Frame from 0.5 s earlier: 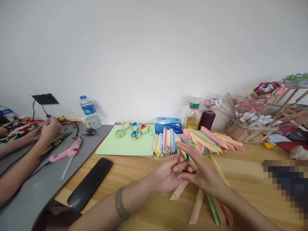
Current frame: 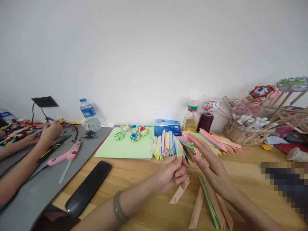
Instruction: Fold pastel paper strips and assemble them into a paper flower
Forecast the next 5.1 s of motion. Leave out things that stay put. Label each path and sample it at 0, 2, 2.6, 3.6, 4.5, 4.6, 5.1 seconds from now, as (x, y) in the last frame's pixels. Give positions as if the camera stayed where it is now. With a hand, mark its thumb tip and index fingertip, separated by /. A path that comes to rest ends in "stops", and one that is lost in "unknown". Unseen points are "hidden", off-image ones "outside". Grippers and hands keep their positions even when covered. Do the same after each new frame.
stack of green and peach folded paper strips: (180, 154) (168, 146) (181, 161) (177, 159) (178, 161) stops
peach folded paper strip: (180, 191) (177, 193) (187, 169) (187, 162) hidden hidden hidden
peach folded paper strip: (197, 208) (197, 208) (197, 208) (197, 208) (188, 175) stops
left hand: (183, 157)/(186, 166) (174, 147)/(172, 153) (188, 161)/(185, 166) (190, 166)/(185, 164) (192, 168)/(187, 170) stops
right hand: (191, 157)/(186, 139) (181, 183)/(181, 193) (191, 164)/(189, 169) (195, 169)/(195, 173) unknown

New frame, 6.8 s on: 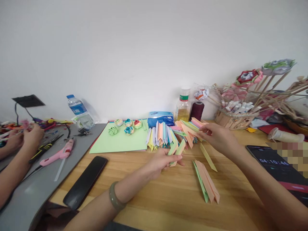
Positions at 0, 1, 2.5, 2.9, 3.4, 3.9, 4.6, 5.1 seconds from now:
stack of green and peach folded paper strips: (176, 152) (166, 141) (175, 151) (178, 157) (180, 159) (174, 154) (169, 151) (173, 152)
peach folded paper strip: (198, 125) (177, 139) hidden hidden hidden hidden hidden hidden
left hand: (183, 156)/(184, 156) (173, 142)/(173, 144) (183, 151)/(181, 158) (182, 157)/(192, 169) (185, 165)/(191, 176) (179, 153)/(184, 163) (173, 145)/(178, 153) (180, 148)/(183, 158)
right hand: (200, 132)/(201, 132) (175, 147)/(180, 150) (177, 144)/(171, 132) (183, 144)/(175, 141) (187, 143)/(180, 147) (184, 142)/(177, 134) (170, 167)/(169, 137) (175, 144)/(177, 149)

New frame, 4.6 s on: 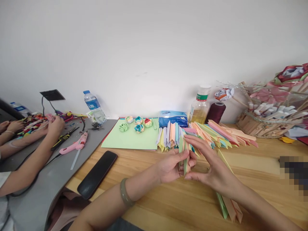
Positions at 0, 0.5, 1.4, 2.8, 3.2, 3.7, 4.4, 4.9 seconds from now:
stack of green and peach folded paper strips: (184, 156) (187, 157) (186, 156) (183, 158) (178, 150) (177, 147) (178, 148) (191, 163)
green folded paper strip: (221, 203) (221, 203) (221, 203) (221, 186) (198, 157) (204, 159) (201, 168) (205, 171)
peach folded paper strip: (230, 206) (230, 206) (230, 206) (226, 197) (197, 166) (196, 164) (196, 189) (196, 189)
peach folded paper strip: (237, 209) (237, 209) (237, 209) (226, 178) (201, 151) (206, 149) (215, 166) (224, 180)
left hand: (189, 150)/(194, 159) (197, 154)/(198, 165) (192, 151)/(195, 159) (197, 160)/(193, 165) (198, 156)/(192, 157) (192, 150)/(186, 156) (193, 152)/(191, 153) (195, 171)/(191, 173)
right hand: (183, 173)/(185, 140) (192, 149)/(193, 155) (191, 147)/(193, 153) (215, 177)/(215, 185) (193, 155)/(188, 155) (199, 153)/(200, 160) (199, 160)/(190, 153) (206, 165)/(209, 175)

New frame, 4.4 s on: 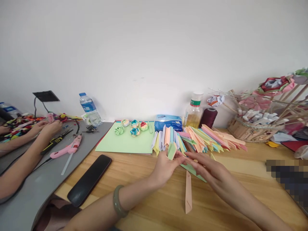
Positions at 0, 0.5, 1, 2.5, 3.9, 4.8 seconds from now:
stack of green and peach folded paper strips: (172, 152) (185, 167) (179, 159) (172, 152) hidden hidden
green folded paper strip: (193, 172) (197, 175) hidden hidden (205, 191) (200, 183)
peach folded paper strip: (188, 192) (188, 192) (192, 172) hidden hidden hidden
peach folded paper strip: (206, 169) (214, 183) (202, 175) (191, 169) (222, 140) hidden
left hand: (186, 156)/(184, 157) (188, 175)/(184, 177) (188, 161)/(185, 166) (181, 153)/(182, 155) (191, 183)/(196, 181) (188, 178)/(194, 177)
right hand: (191, 164)/(183, 157) (198, 169)/(201, 179) (195, 160)/(194, 167) (197, 166)/(197, 174) (217, 146)/(219, 144) (212, 147)/(214, 145)

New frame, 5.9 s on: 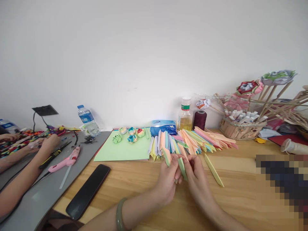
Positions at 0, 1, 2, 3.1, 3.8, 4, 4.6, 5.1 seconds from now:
stack of green and peach folded paper strips: (167, 157) (161, 155) (164, 155) (166, 157) (169, 157) (171, 160) (172, 153) (175, 153)
green folded paper strip: (182, 168) (176, 161) hidden hidden hidden hidden (187, 160) (178, 169)
peach folded paper strip: (183, 153) (180, 153) (175, 151) (180, 169) (180, 165) (180, 163) hidden hidden
left hand: (176, 154)/(182, 160) (174, 153)/(173, 158) (178, 159)/(180, 158) (177, 157)/(179, 156) (182, 160)/(183, 162) (185, 161)/(184, 166) (173, 151)/(181, 161) (175, 154)/(185, 172)
right hand: (181, 157)/(184, 163) (181, 158)/(183, 159) (182, 161)/(178, 158) (185, 185)/(178, 148) (180, 179)/(177, 147) (182, 158)/(181, 158) (190, 154)/(193, 161) (181, 159)/(184, 161)

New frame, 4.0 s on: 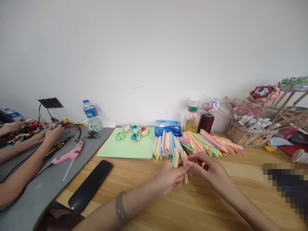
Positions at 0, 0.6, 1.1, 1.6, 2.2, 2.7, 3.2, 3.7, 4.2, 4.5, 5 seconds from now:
stack of green and peach folded paper strips: (176, 162) (178, 155) (181, 156) (183, 172) (184, 171) (188, 182) (200, 187) (204, 190) (202, 190) (195, 173) (174, 157)
green folded paper strip: hidden (194, 164) (183, 171) hidden hidden hidden hidden hidden hidden hidden hidden
left hand: (191, 164)/(190, 170) (179, 153)/(186, 163) (182, 156)/(190, 175) (192, 168)/(191, 177) (187, 189)/(190, 181) (202, 192)/(195, 198) (196, 187)/(198, 180) (201, 201)/(203, 179) (197, 190)/(203, 190) (198, 180)/(192, 165) (179, 156)/(185, 160)
right hand: (188, 161)/(186, 161) (197, 158)/(200, 165) (187, 162)/(190, 164) (186, 163)/(179, 152) (190, 176)/(174, 163) (201, 187)/(187, 180) (216, 194)/(208, 195) (212, 197)/(201, 180) (212, 194)/(204, 192) (215, 189)/(202, 182) (189, 175)/(180, 163)

